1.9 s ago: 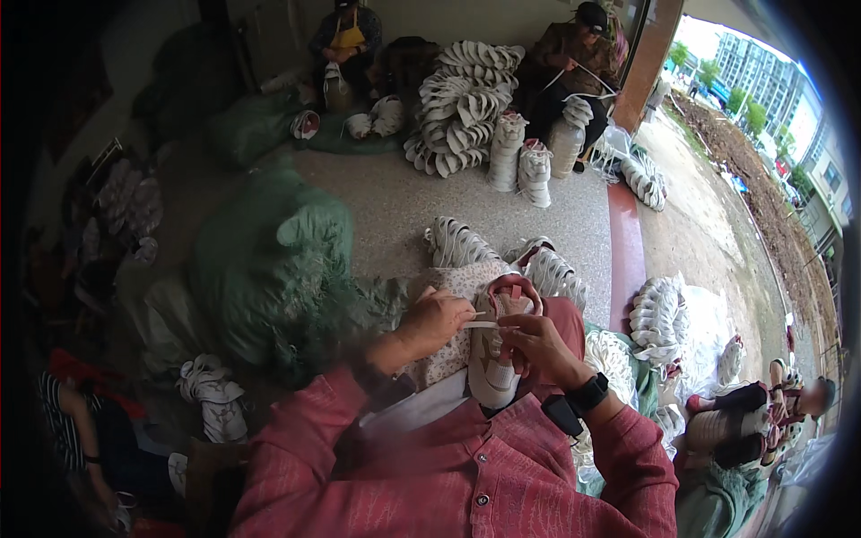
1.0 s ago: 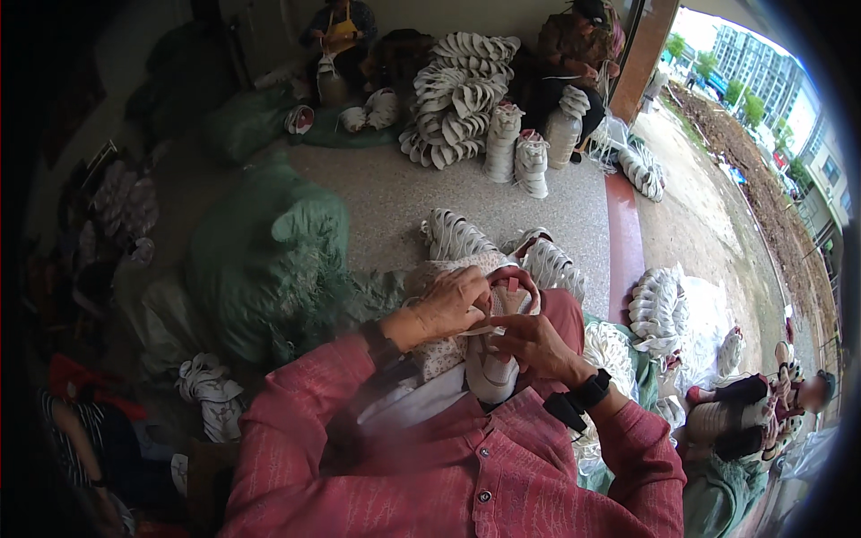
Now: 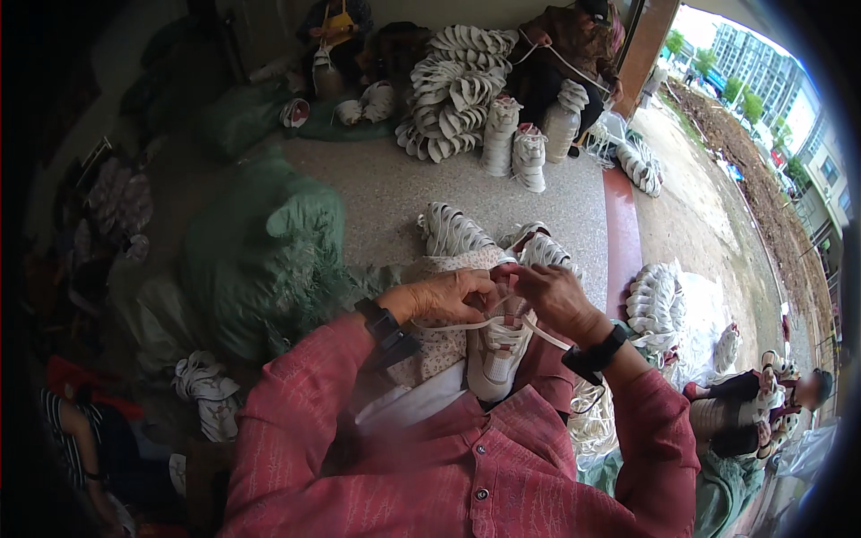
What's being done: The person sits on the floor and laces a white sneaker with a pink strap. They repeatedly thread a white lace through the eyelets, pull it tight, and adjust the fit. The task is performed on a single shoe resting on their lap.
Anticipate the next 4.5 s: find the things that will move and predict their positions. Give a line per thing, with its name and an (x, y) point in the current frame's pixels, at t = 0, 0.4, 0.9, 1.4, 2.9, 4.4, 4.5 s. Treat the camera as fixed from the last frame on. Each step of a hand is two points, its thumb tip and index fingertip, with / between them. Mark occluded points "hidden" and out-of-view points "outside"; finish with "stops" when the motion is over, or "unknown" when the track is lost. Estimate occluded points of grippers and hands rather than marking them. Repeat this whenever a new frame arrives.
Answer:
white sneaker with pink trim: (498, 339) (502, 338) (504, 335) (506, 337) (518, 320) (506, 335) (505, 335)
white shoelace: (492, 323) (505, 326) (521, 306) (534, 306) (607, 343) (508, 322) (507, 321)
left hand: (494, 322)/(490, 311) (497, 329)/(491, 317) (493, 340)/(500, 319) (504, 325)/(525, 302) (549, 310)/(542, 299) (492, 323)/(497, 311) (492, 323)/(496, 311)
right hand: (525, 298)/(520, 293) (536, 278)/(524, 289) (669, 264)/(668, 262) (665, 269)/(662, 263) (617, 363)/(590, 365) (526, 336)/(524, 323) (526, 338)/(523, 321)

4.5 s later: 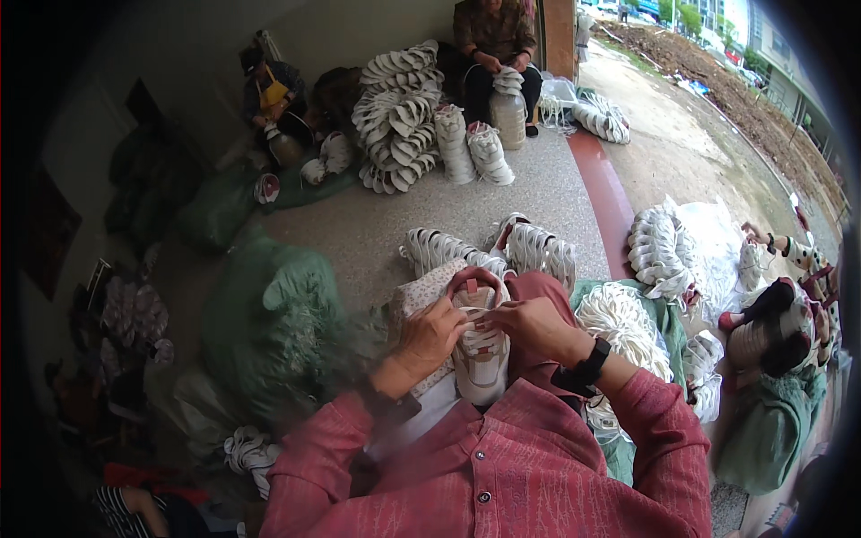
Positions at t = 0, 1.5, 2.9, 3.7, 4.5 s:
left hand: (463, 331)/(463, 319) (456, 336)/(463, 329) (461, 375)/(460, 369) (457, 339)/(455, 329) (482, 306)/(481, 297)
right hand: (502, 334)/(494, 319) (503, 327)/(503, 320) (499, 328)/(506, 322) (497, 300)/(490, 286) (515, 309)/(511, 306)

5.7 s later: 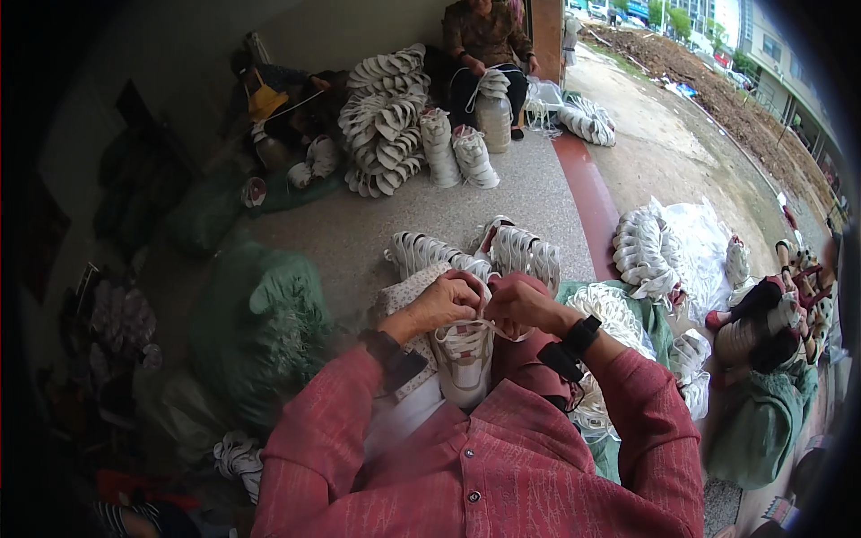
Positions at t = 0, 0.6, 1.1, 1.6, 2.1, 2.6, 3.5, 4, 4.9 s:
white shoelace: (476, 325) (476, 326) (465, 322) (460, 320) (469, 330) (471, 331) (460, 318) (479, 326) (466, 323)
left hand: (473, 317)/(480, 309) (476, 316)/(479, 311) (437, 287)/(436, 285) (423, 304)/(425, 289) (470, 314)/(472, 304) (473, 327)/(468, 318) (444, 309)/(445, 296) (476, 316)/(480, 304) (468, 308)/(470, 309)
right hand: (492, 315)/(493, 322) (489, 308)/(489, 318) (494, 299)/(482, 299) (506, 321)/(502, 309) (500, 322)/(490, 300) (490, 316)/(485, 302) (493, 311)/(500, 302) (501, 290)/(490, 285) (484, 314)/(489, 316)

